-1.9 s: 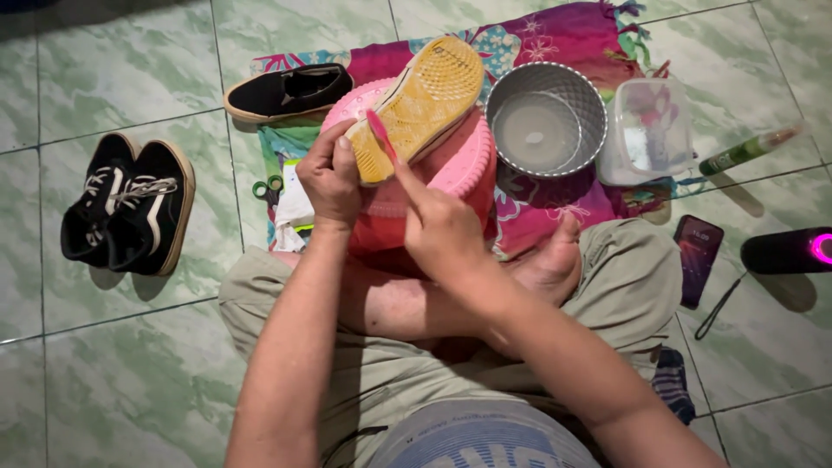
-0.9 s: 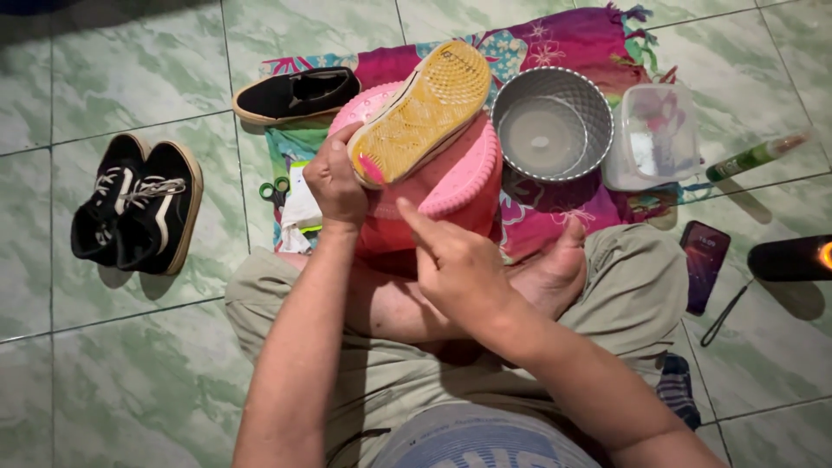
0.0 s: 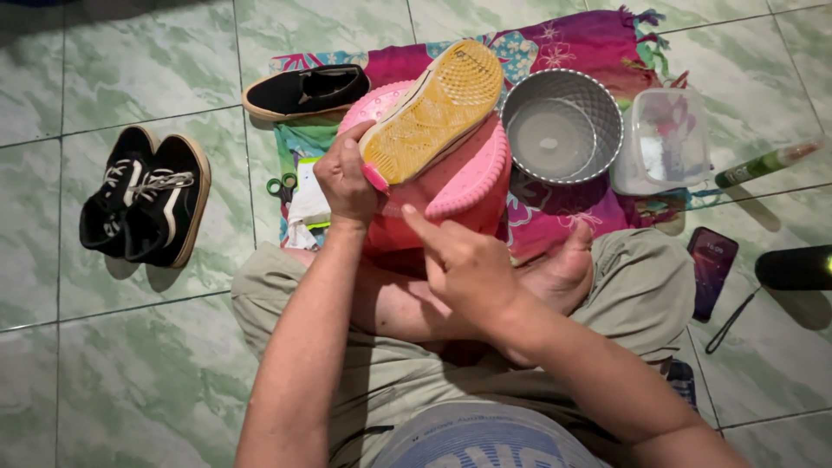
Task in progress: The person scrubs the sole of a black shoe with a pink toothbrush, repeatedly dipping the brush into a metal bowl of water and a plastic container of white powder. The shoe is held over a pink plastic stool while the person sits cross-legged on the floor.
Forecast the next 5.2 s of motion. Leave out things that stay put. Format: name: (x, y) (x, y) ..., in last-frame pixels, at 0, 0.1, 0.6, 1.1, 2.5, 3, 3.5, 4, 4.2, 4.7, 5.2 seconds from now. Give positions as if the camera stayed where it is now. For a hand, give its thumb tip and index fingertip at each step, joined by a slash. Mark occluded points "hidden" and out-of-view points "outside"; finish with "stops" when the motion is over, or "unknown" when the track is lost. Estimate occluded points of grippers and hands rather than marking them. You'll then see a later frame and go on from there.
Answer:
pink toothbrush: (395, 198) (404, 175) (395, 155) (415, 187) (397, 191) (399, 167) (451, 116) (442, 147) (433, 171) (459, 159) (497, 117)
right hand: (433, 241)/(407, 212) (433, 224)/(409, 195) (429, 204)/(401, 168) (446, 236)/(424, 207) (433, 235)/(410, 200) (430, 220)/(407, 184) (468, 169)/(451, 131) (458, 189)/(438, 156) (460, 220)/(439, 194) (476, 212)/(460, 184) (501, 168)/(491, 136)

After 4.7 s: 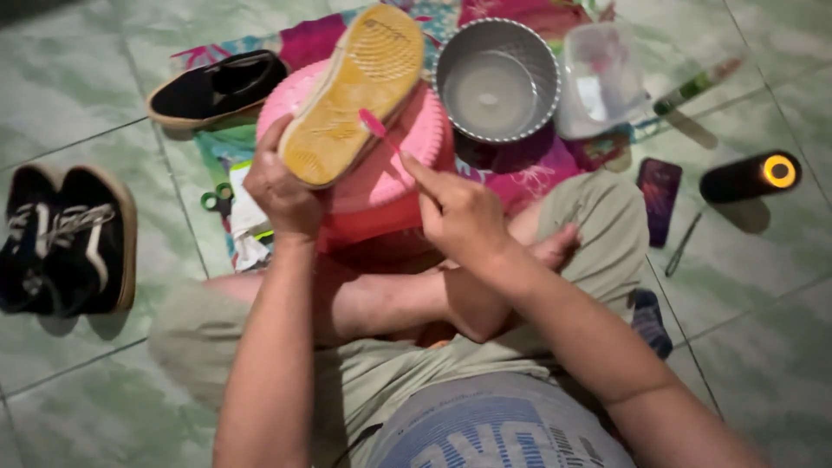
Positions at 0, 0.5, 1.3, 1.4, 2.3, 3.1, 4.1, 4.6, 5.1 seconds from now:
pink toothbrush: (391, 143) (422, 90) (393, 110) (396, 82) (394, 81) (378, 63) (343, 141) (353, 154) (346, 117)
left hand: (279, 155)/(288, 122) (258, 152)/(284, 118) (301, 165)/(292, 122) (303, 168)/(294, 125) (302, 166)/(296, 123) (301, 166)/(296, 122) (301, 161)/(293, 112) (289, 160)/(293, 116) (272, 157)/(292, 117)
right hand: (421, 196)/(398, 169) (438, 143)/(421, 111) (430, 139)/(414, 127) (430, 117)/(408, 100) (435, 103)/(406, 78) (411, 82)/(411, 72) (393, 135)/(391, 140) (396, 151)/(400, 154) (383, 131)/(389, 137)

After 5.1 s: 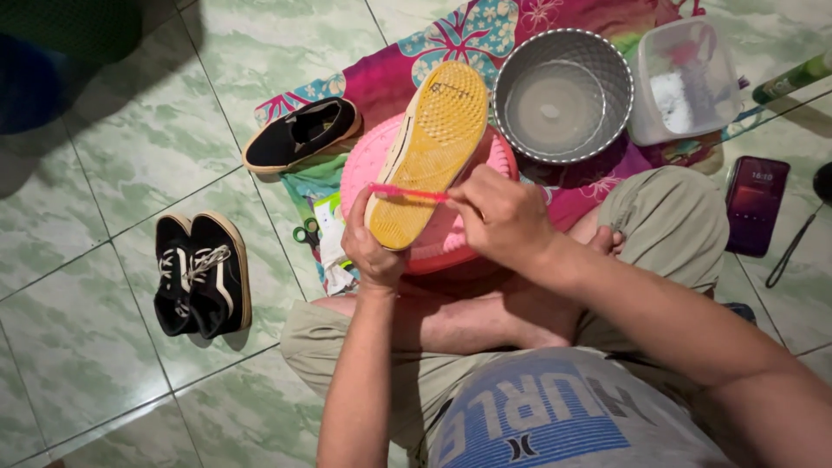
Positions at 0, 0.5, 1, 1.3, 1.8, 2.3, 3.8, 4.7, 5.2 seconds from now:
pink toothbrush: (417, 195) (422, 238) (433, 258) (403, 239) (413, 233) (405, 229) (494, 83) (463, 141) (480, 76)
right hand: (451, 203)/(457, 209) (453, 238)/(454, 240) (459, 263)/(455, 261) (436, 249)/(431, 249) (441, 244)/(439, 241) (445, 240)/(437, 237) (514, 102)/(508, 97) (500, 160)/(489, 158) (503, 94)/(501, 95)

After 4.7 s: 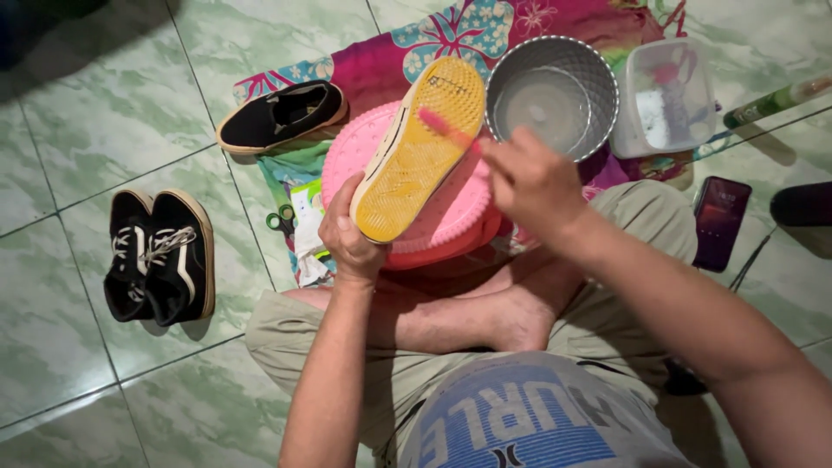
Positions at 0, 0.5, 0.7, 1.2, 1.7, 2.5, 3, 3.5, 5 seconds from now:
pink toothbrush: (456, 135) (478, 71) (440, 137) (485, 76) (466, 106) (503, 95) (495, 174) (708, 157) (572, 126)
left hand: (338, 222)/(359, 177) (338, 222)/(358, 177) (339, 223)/(360, 179) (339, 223)/(359, 179) (338, 223)/(358, 179) (345, 221)/(361, 181) (342, 225)/(361, 181) (343, 221)/(357, 184) (379, 182)/(362, 152)
right hand: (492, 157)/(481, 154) (499, 93)/(496, 93) (469, 156)/(458, 149) (500, 102)/(498, 96) (487, 135)/(479, 125) (513, 119)/(510, 109) (527, 192)/(522, 181) (714, 182)/(712, 170) (582, 145)/(571, 134)

